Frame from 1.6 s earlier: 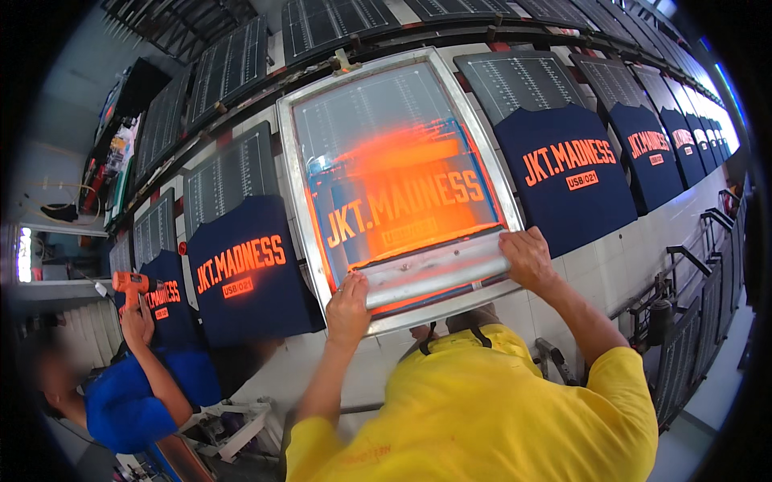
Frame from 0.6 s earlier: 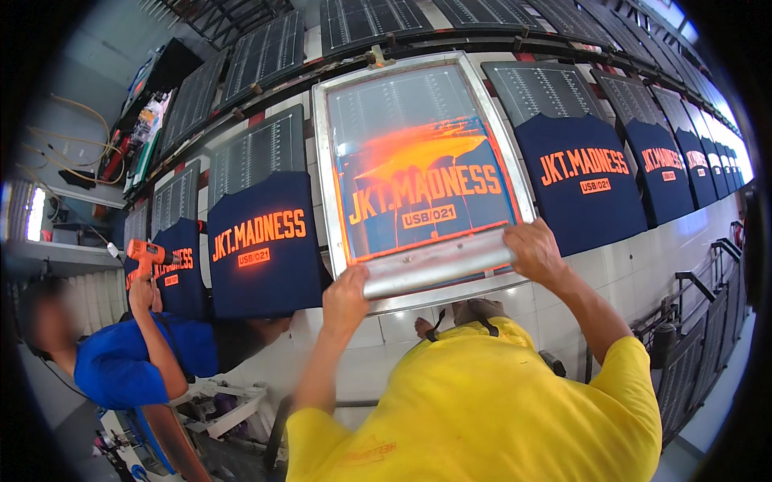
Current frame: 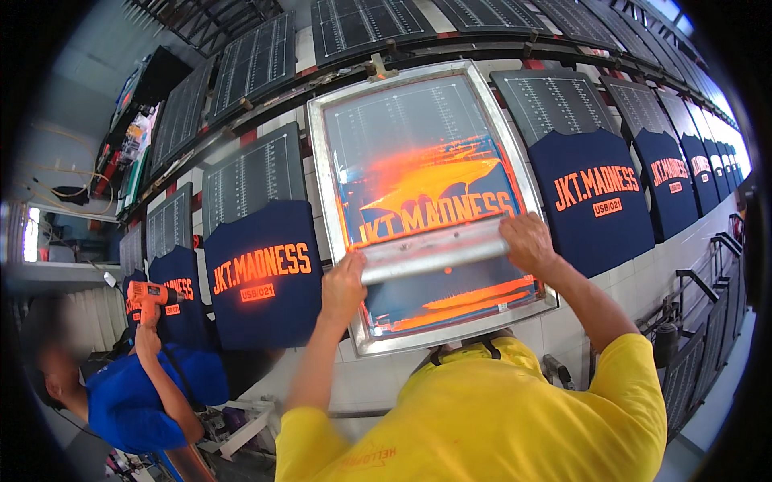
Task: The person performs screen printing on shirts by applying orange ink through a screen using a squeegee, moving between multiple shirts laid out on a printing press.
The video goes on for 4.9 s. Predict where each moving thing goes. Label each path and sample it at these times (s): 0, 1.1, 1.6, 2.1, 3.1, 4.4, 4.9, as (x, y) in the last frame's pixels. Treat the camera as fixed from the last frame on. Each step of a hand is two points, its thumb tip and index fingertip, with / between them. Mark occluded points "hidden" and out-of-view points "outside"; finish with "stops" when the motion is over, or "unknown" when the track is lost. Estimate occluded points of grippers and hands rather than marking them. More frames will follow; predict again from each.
aluminum squeegee: (432, 252) (452, 305) (430, 200) (421, 161) (448, 309) (440, 309) (441, 308)
left hand: (356, 275)/(362, 259) (376, 321)/(383, 308) (353, 226)/(360, 211) (332, 200)/(341, 185) (390, 349)/(389, 325) (333, 306)/(339, 311) (330, 305)/(337, 309)
right hand: (513, 239)/(508, 232) (530, 292)/(526, 282) (505, 189)/(502, 181) (507, 149)/(506, 139) (513, 327)/(518, 299) (539, 244)/(535, 242) (537, 238)/(533, 245)

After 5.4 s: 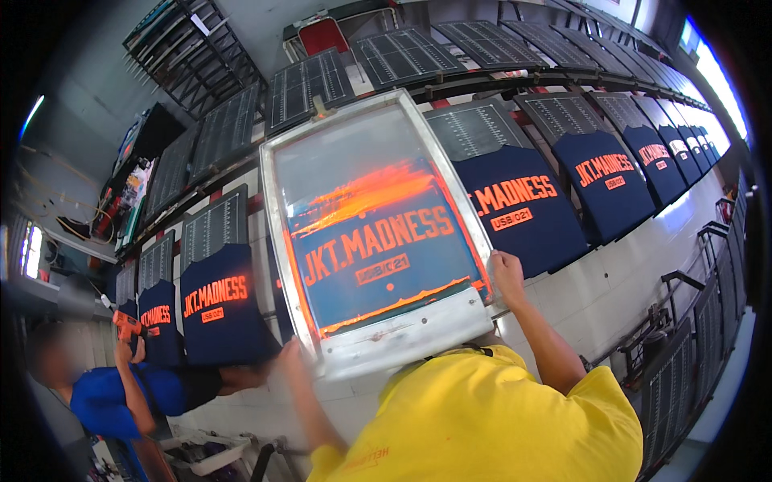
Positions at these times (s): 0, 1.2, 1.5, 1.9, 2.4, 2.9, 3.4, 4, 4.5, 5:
aluminum squeegee: (405, 335) (512, 279) (507, 280) (509, 283) (511, 278) (509, 272) (510, 263) (471, 171) (482, 210) (499, 215)
metal-framed printing screen: (372, 227) (484, 185) (478, 186) (478, 188) (481, 189) stops
left hand: (292, 339)/(300, 341) (418, 285)/(420, 292) (414, 290)/(416, 296) (417, 290)/(416, 298) (421, 283)/(417, 291) (495, 309)/(493, 312) (520, 296)/(529, 304) (519, 297)/(525, 314) stops
right hand: (494, 251)/(494, 267) (578, 215)/(578, 225) (575, 216)/(573, 226) (573, 217)/(571, 225) (578, 208)/(574, 203) (559, 282)/(545, 261) (545, 256)/(541, 247) (501, 169)/(498, 160) (515, 202)/(513, 195) (531, 204)/(530, 199)

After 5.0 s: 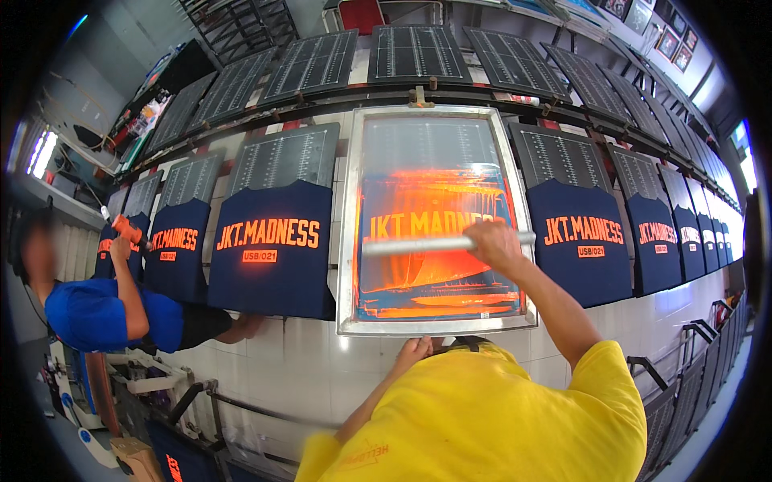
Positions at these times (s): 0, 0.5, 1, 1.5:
aluminum squeegee: (446, 245) (445, 221) (439, 311) (425, 310)
right hand: (472, 247)/(472, 241) (470, 227)/(471, 219) (469, 325)/(467, 311) (451, 342)/(457, 316)

